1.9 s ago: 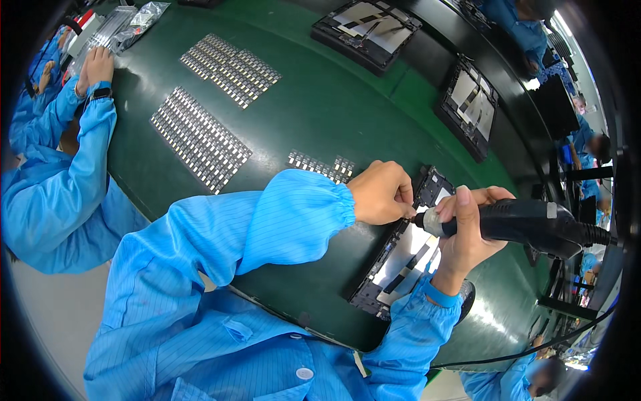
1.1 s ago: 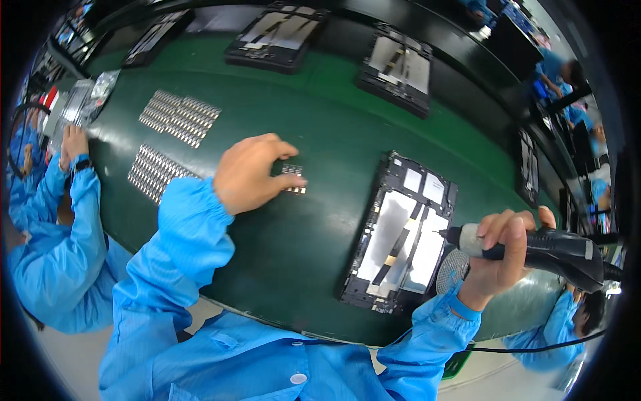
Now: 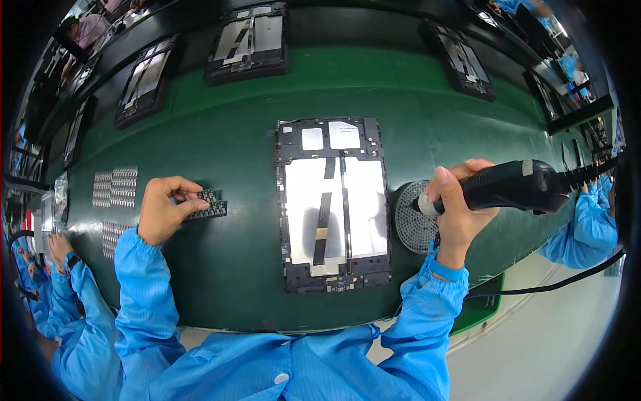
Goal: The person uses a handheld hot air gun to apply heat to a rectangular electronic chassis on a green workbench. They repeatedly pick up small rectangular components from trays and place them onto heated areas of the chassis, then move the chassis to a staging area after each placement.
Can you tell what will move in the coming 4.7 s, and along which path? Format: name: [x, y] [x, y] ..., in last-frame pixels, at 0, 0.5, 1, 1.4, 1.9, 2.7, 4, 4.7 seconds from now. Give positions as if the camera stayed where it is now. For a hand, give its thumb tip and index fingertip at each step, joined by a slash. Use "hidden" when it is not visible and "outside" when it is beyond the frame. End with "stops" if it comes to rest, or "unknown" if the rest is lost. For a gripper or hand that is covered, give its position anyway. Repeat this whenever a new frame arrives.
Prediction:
black corded electric screwdriver-like tool: [498, 187] [406, 124] [320, 86] [313, 97] [348, 103] [429, 188] [545, 186] [535, 175]
black and silver tablet chassis: [248, 42] [248, 42] [248, 42] [248, 42] [248, 42] [248, 42] [347, 200] [394, 207]
short strip of small metal brackets: [203, 206] [230, 202] stops
left hand: [203, 205]/[198, 194] [240, 218]/[235, 214] [234, 196]/[235, 189] [231, 192]/[231, 186] [238, 219]/[245, 206] [261, 88]/[261, 77] [300, 284]/[306, 264] [369, 262]/[382, 247]
right hand: [441, 171]/[470, 160] [318, 123]/[365, 72] [257, 116]/[283, 77] [251, 129]/[274, 89] [277, 113]/[310, 68] [368, 188]/[398, 163] [499, 174]/[522, 153] [495, 162]/[515, 156]

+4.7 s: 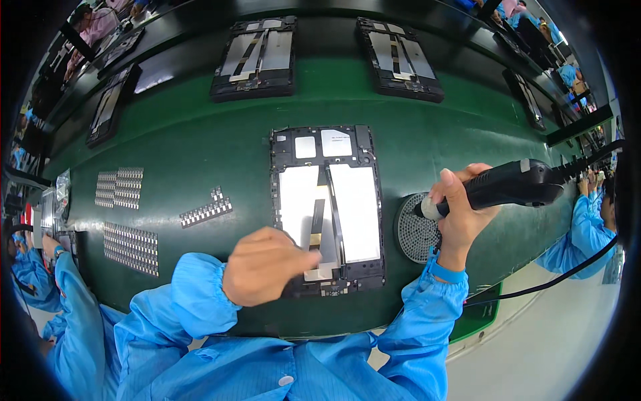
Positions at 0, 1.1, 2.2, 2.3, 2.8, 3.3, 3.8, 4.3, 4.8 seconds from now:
black corded electric screwdriver-like tool: [496, 186] [434, 167] [348, 115] [347, 117] [334, 118] [558, 238] [537, 233] stops
short strip of small metal brackets: [206, 212] [206, 212] [206, 212] [206, 212] [206, 212] [206, 212] [224, 218] [216, 214] [216, 214]
left hand: [303, 270]/[311, 257] [293, 185]/[291, 180] [305, 189]/[297, 188] [305, 189]/[297, 188] [302, 187]/[298, 188] [227, 206]/[215, 182] [225, 219]/[221, 205] [261, 229]/[255, 221] [277, 253]/[278, 249]
right hand: [444, 173]/[471, 166] [347, 162]/[397, 112] [276, 142]/[307, 96] [274, 144]/[308, 100] [261, 150]/[290, 110] [513, 228]/[543, 173] [496, 214]/[521, 199] [492, 209]/[519, 200] [486, 209]/[515, 200]

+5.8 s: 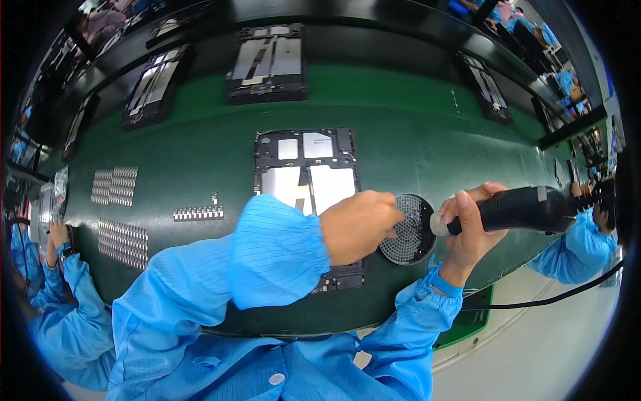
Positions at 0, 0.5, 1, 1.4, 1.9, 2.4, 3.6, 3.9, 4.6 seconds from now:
black corded electric screwdriver-like tool: [506, 211] [511, 214] [480, 179] [474, 175] [479, 193] [314, 117] [391, 143] [437, 209] [410, 203]
black and silver tablet chassis: [309, 206] [309, 206] [309, 206] [309, 206] [309, 206] [309, 206] [304, 204] [330, 203] [268, 59]
left hand: [390, 228]/[401, 219] [396, 247]/[408, 234] [242, 215]/[262, 202] [200, 195]/[209, 186] [260, 236]/[263, 216] [280, 249]/[289, 227] [294, 279]/[300, 264] [319, 291]/[332, 272] [197, 115]/[205, 98]
right hand: [460, 195]/[489, 181] [480, 192]/[504, 180] [432, 163]/[457, 156] [431, 158]/[453, 154] [454, 171]/[471, 156] [269, 130]/[294, 98] [466, 159]/[370, 71] [495, 226]/[429, 154] [423, 211]/[379, 184]

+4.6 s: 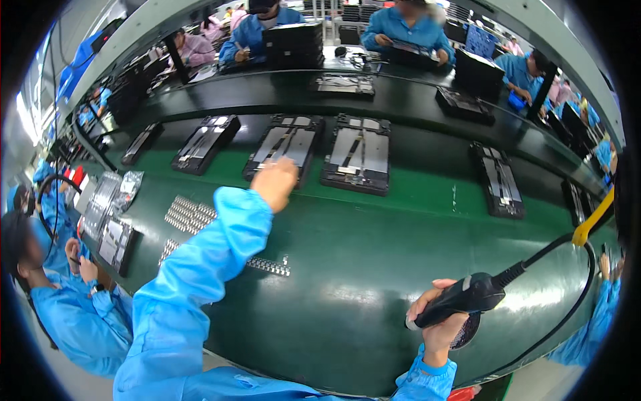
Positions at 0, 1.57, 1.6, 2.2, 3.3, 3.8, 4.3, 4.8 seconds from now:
black corded electric screwdriver-like tool: [458, 301] [523, 259] [524, 255] [540, 271] [542, 267] [555, 285] [509, 262] [491, 248]
black and silver tablet chassis: [283, 148] [397, 296] [398, 296] [410, 303] [424, 306] stops
left hand: [281, 186]/[291, 173] [371, 367]/[379, 349] [372, 367]/[380, 349] [396, 381]/[405, 366] [367, 303]/[368, 298] [394, 301]/[392, 295] [404, 282]/[396, 276] [404, 280]/[397, 276]
right hand: [468, 308]/[435, 282] [539, 265]/[508, 242] [536, 258]/[506, 238] [563, 284]/[527, 249] [561, 278]/[527, 248] [581, 294]/[554, 251] [549, 276]/[489, 229] [538, 255]/[468, 215]

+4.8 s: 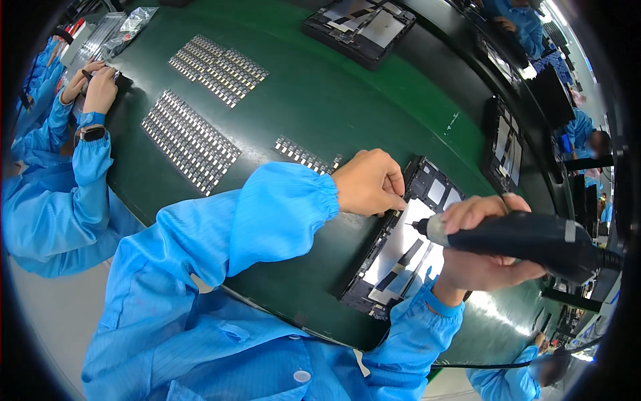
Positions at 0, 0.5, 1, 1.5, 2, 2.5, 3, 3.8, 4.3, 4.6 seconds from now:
black corded electric screwdriver-like tool: [514, 238] [505, 217] [512, 223] [530, 313] [525, 291] [522, 293] [517, 229] [502, 230] [506, 242] [513, 239]
short strip of small metal brackets: [306, 157] [306, 157] [306, 157] [330, 173] [324, 169] [318, 166] stops
left hand: [400, 207]/[394, 198] [403, 210]/[396, 201] [338, 144]/[344, 135] [328, 173]/[332, 153] [346, 180]/[347, 180] [348, 224]/[357, 221] [374, 241]/[377, 234] [377, 232]/[387, 225] [358, 228]/[386, 230] [355, 216]/[385, 216]
right hand: [545, 281]/[512, 186] [539, 264]/[495, 169] [542, 260]/[494, 172] [519, 290]/[535, 286] [508, 261]/[519, 266] [510, 264]/[523, 268] [467, 196]/[499, 190] [445, 198]/[480, 195] [453, 210]/[497, 190] [470, 209]/[503, 196]

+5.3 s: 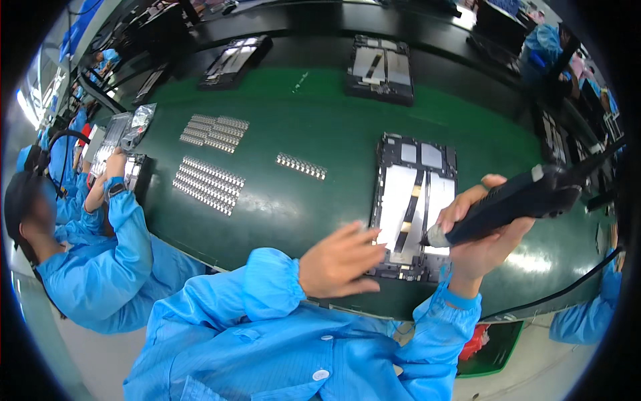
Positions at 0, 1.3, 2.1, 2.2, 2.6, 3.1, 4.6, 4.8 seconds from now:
black corded electric screwdriver-like tool: [501, 206] [451, 195] [474, 187] [474, 186] [554, 221] [586, 233] [584, 246] [580, 238]
black and silver tablet chassis: [413, 208] [438, 70] [432, 77] stops
black and silver tablet chassis: [381, 68] [381, 68] [390, 38] [386, 38] [414, 172] [430, 219] [492, 223] [492, 223]
left hand: [371, 284]/[384, 254] [414, 105]/[421, 92] [357, 48]/[362, 31] [349, 43]/[356, 24] [343, 215]/[384, 184] [398, 301]/[423, 262] [436, 309]/[463, 269] [462, 257]/[477, 207]
right hand: [537, 226]/[486, 173] [446, 201]/[431, 191] [475, 200]/[456, 185] [473, 202]/[457, 180] [563, 237]/[530, 194] [597, 246]/[576, 206] [564, 228]/[577, 224] [559, 221]/[571, 219]

